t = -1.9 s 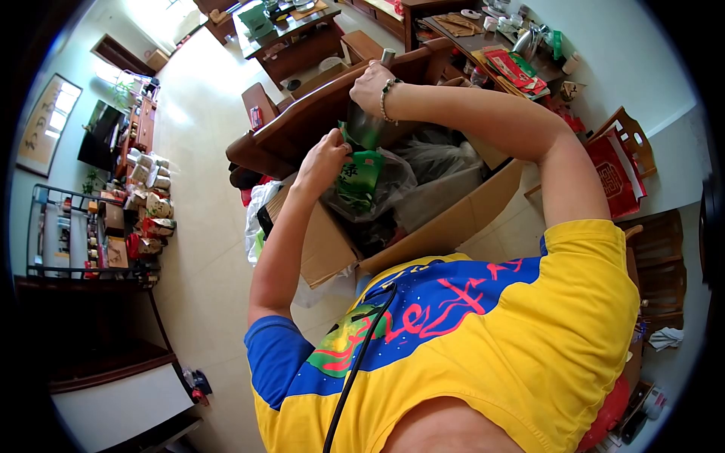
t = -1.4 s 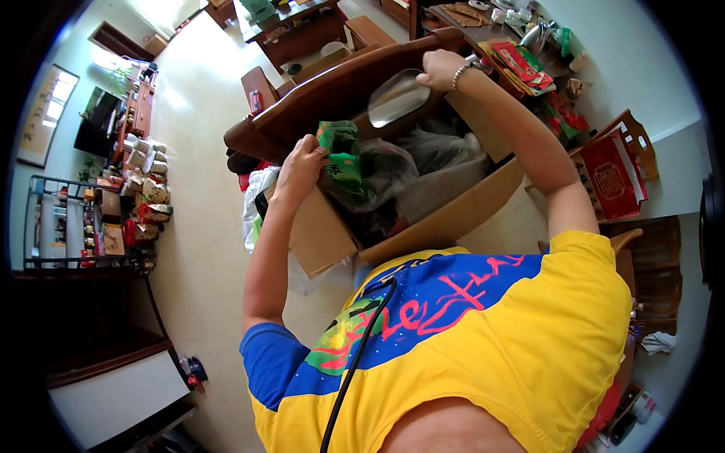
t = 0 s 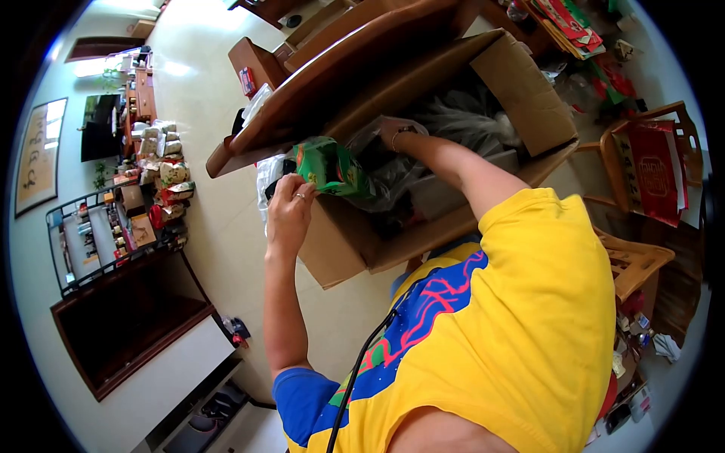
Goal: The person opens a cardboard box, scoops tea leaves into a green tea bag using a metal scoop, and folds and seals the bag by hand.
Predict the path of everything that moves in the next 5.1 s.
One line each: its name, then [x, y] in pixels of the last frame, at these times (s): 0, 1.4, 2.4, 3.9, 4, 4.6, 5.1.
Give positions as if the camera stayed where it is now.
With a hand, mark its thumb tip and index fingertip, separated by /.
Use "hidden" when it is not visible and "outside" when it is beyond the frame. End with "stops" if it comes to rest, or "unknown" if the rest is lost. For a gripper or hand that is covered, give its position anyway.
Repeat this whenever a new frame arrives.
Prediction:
green tea pouch: [332, 169] [335, 208] [331, 222] [345, 222] [345, 221] [342, 211] [347, 201]
metal scoop: hidden hidden [419, 164] [398, 129] [421, 143] [390, 171] [394, 172]
left hand: [315, 192]/[311, 189] [313, 219]/[308, 216] [312, 225]/[311, 220] [321, 212]/[322, 205] [322, 211]/[323, 203] [321, 209]/[321, 201] [327, 202]/[324, 195]
right hand: [382, 136]/[382, 130] [376, 179]/[383, 178] [451, 173]/[458, 178] [431, 116]/[443, 104] [447, 130]/[459, 121] [394, 169]/[401, 157] [339, 171]/[351, 163]

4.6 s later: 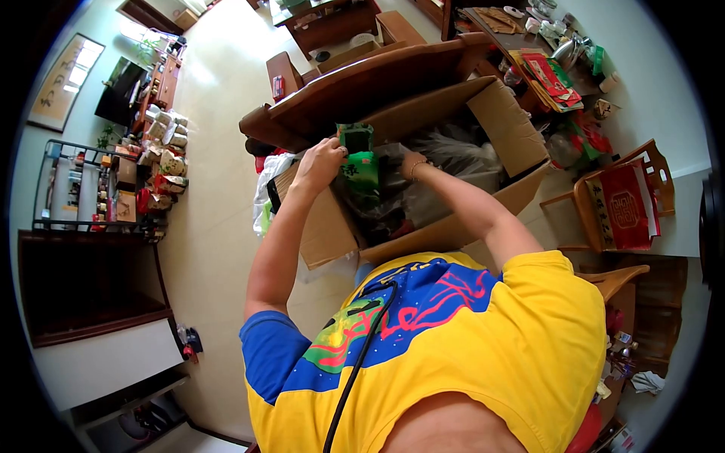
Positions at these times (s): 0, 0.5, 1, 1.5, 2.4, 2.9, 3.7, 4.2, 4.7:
green tea pouch: [359, 165] [362, 163] [365, 164] [366, 166] [517, 250] [570, 404] [562, 420] [560, 421] [559, 430]
left hand: [343, 158]/[344, 153] [347, 157]/[346, 152] [349, 155]/[348, 151] [350, 156]/[349, 152] [516, 287]/[531, 278] [567, 447]/[575, 442] [567, 449]/[573, 443] [567, 447]/[572, 452] [557, 452]/outside
right hand: [396, 168]/[403, 161] [363, 137]/[372, 136] [368, 136]/[373, 138] [359, 143]/[364, 141] [565, 318]/[569, 313] outside outside outside outside

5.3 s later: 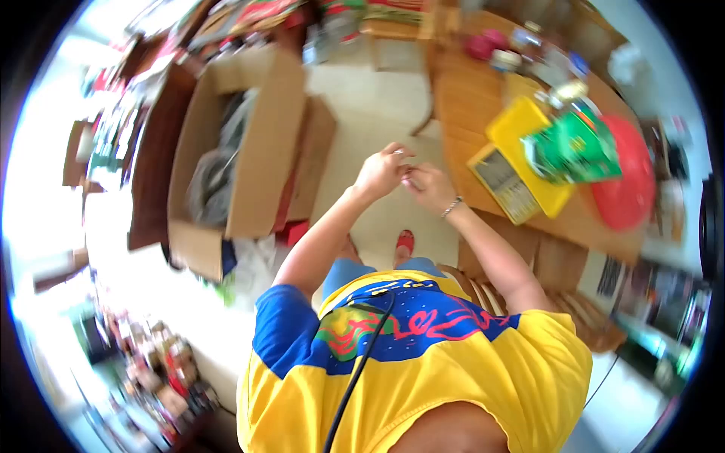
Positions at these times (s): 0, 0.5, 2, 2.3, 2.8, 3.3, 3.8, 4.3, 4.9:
metal scoop: [217, 181] [217, 181] [210, 181] [203, 188] [203, 190] [213, 193] [204, 190] [197, 176] [191, 186]
clear plastic bag of tea leaves: [212, 189] [212, 189] [211, 184] [200, 191] [195, 185] [199, 188] [195, 189] [192, 185] [202, 181]
left hand: [405, 166]/[411, 155] [218, 175]/[218, 169] [213, 197]/[216, 198] [202, 204]/[205, 200] [199, 196]/[202, 198] [201, 198]/[204, 198] [200, 202]/[201, 200] [186, 201]/[188, 201] [173, 198]/[181, 189]
right hand: [407, 182]/[407, 175] [237, 176]/[236, 173] [208, 169]/[209, 169] [203, 179]/[199, 178] [203, 178]/[201, 177] [210, 184]/[208, 186] [202, 177]/[203, 177] [198, 160]/[196, 160] [196, 167]/[195, 165]

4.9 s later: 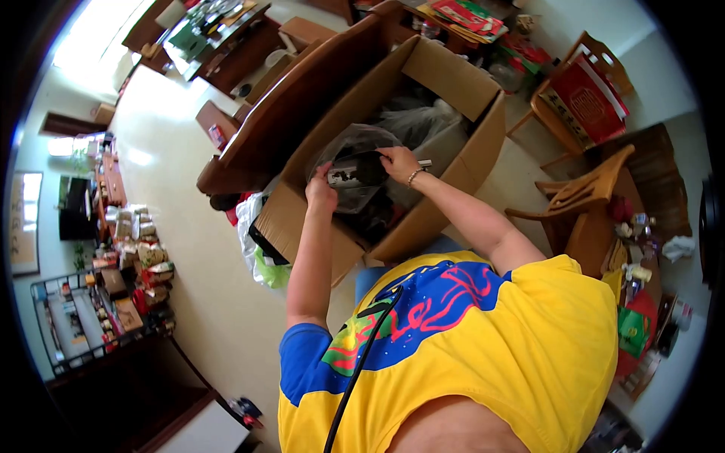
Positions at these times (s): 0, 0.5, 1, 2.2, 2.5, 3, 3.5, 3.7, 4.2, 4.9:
metal scoop: [359, 172] [378, 176] [445, 197] [628, 381] [643, 375] stops
left hand: [317, 165]/[332, 160] [331, 153]/[347, 151] [415, 155]/[431, 158] [654, 351]/[646, 356] [666, 354]/[656, 358] [666, 348]/[652, 354] [662, 351]/[652, 355] [650, 361]/[650, 362] [644, 355]/[645, 356] [643, 361]/[644, 360]
right hand: [382, 157]/[375, 151] [405, 170]/[401, 161] [475, 203]/[473, 189] [616, 388]/[630, 390] [635, 382]/[644, 384] [640, 378]/[645, 380] stops

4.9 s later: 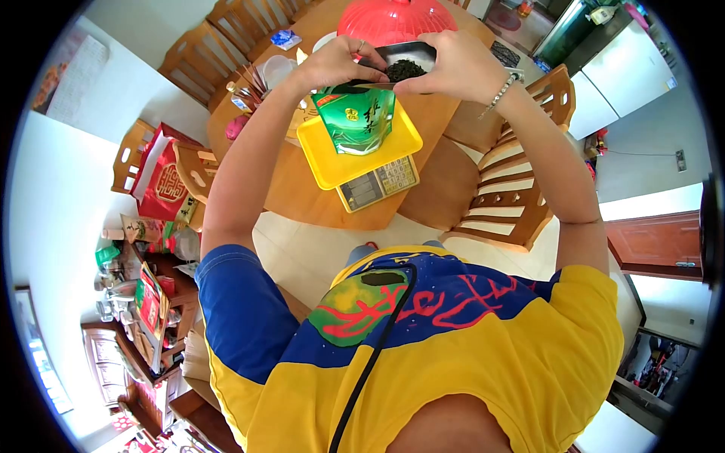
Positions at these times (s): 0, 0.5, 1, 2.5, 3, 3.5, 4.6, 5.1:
left hand: [382, 81]/[383, 71] [372, 80]/[374, 75] [389, 76]/[394, 61] [365, 80]/[369, 71] [371, 68]/[381, 54] [383, 80]/[395, 71] [352, 76]/[361, 67] [371, 75]/[378, 70]

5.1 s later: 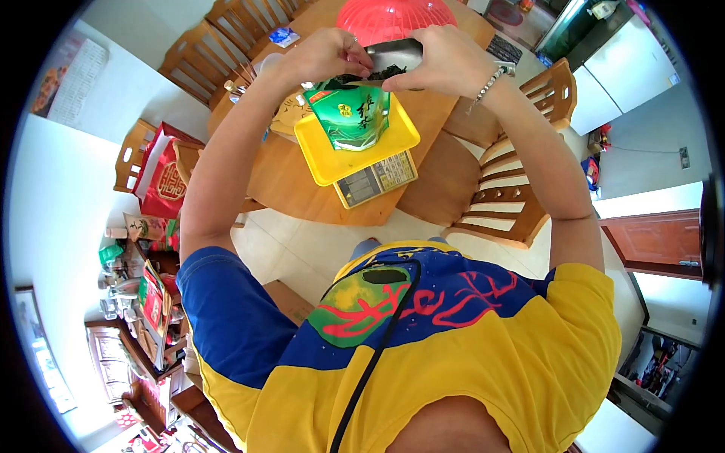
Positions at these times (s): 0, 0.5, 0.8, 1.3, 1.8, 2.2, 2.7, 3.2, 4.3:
metal scoop: [390, 60] [393, 62] [395, 63] [408, 59] [428, 40] [416, 64] [419, 94] [431, 88] [432, 88]
left hand: [360, 70]/[368, 65] [355, 75]/[363, 67] [348, 73]/[354, 67] [339, 71]/[340, 68] [334, 69]/[334, 64] [331, 70]/[335, 63] [440, 112]/[442, 100] [430, 98]/[437, 104] [325, 100]/[312, 91]
right hand: [394, 89]/[415, 58] [396, 87]/[418, 58] [401, 87]/[428, 63] [421, 86]/[436, 49] [428, 63]/[455, 43] [408, 82]/[441, 68] [414, 110]/[437, 94] [431, 104]/[446, 89] [376, 80]/[371, 72]

